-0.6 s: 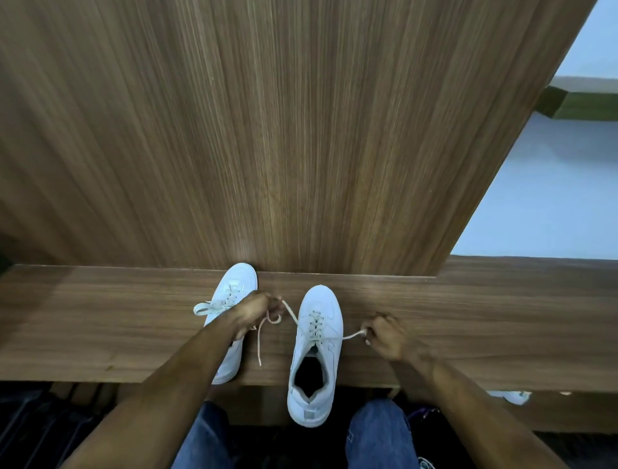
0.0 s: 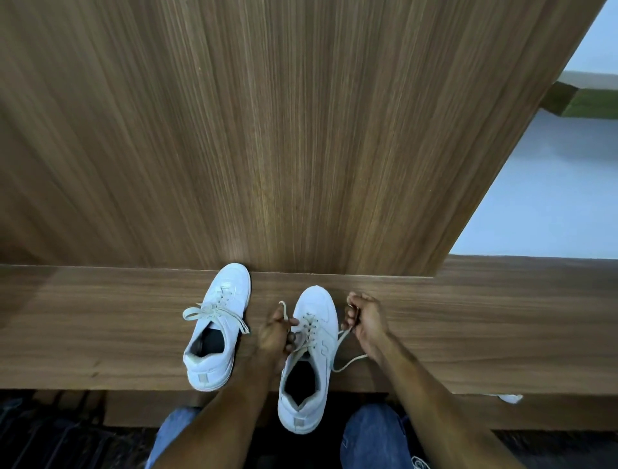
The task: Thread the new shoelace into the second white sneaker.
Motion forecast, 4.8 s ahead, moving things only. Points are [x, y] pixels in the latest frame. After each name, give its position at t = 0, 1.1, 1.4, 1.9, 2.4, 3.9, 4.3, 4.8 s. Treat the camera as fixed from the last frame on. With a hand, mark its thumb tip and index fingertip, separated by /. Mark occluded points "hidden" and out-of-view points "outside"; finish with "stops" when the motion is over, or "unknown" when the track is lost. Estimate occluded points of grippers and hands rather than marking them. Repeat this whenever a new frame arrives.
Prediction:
white sneaker: [217, 327] [217, 327] [217, 327] [217, 327] [217, 327] [217, 327] [217, 327] [232, 338]
white sneaker: [308, 358] [308, 358] [308, 358] [308, 358] [308, 358] [308, 358] [308, 358] [294, 332]
white shoelace: [310, 336] [313, 332] [311, 336] [308, 326] [312, 338] [310, 338] [304, 341] [292, 322]
left hand: [288, 306]/[301, 323] [312, 316]/[318, 332] [314, 328]/[318, 334] [313, 328]/[310, 340] [304, 344]/[309, 339] [280, 343]/[278, 352] [273, 334]/[264, 332] [251, 378]/[252, 360]
right hand: [347, 298]/[348, 303] [333, 329]/[329, 330] [339, 365]/[315, 351] [311, 342]/[302, 351] [317, 346]/[312, 342] [344, 340]/[344, 338] [324, 341]/[325, 339] [286, 381]/[281, 378]

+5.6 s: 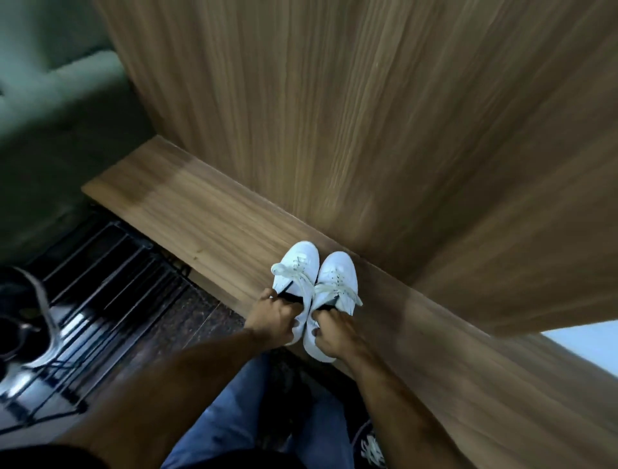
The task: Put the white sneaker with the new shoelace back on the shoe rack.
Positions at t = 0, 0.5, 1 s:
white sneaker: [295, 286] [160, 216] [6, 206]
white sneaker: [333, 300] [231, 213] [83, 193]
white shoelace: [336, 288] [228, 198] [77, 184]
left hand: [286, 332]/[284, 324] [196, 276]/[185, 275] [79, 251]/[68, 254]
right hand: [314, 327]/[316, 322] [229, 254]/[229, 249] [97, 228]/[100, 228]

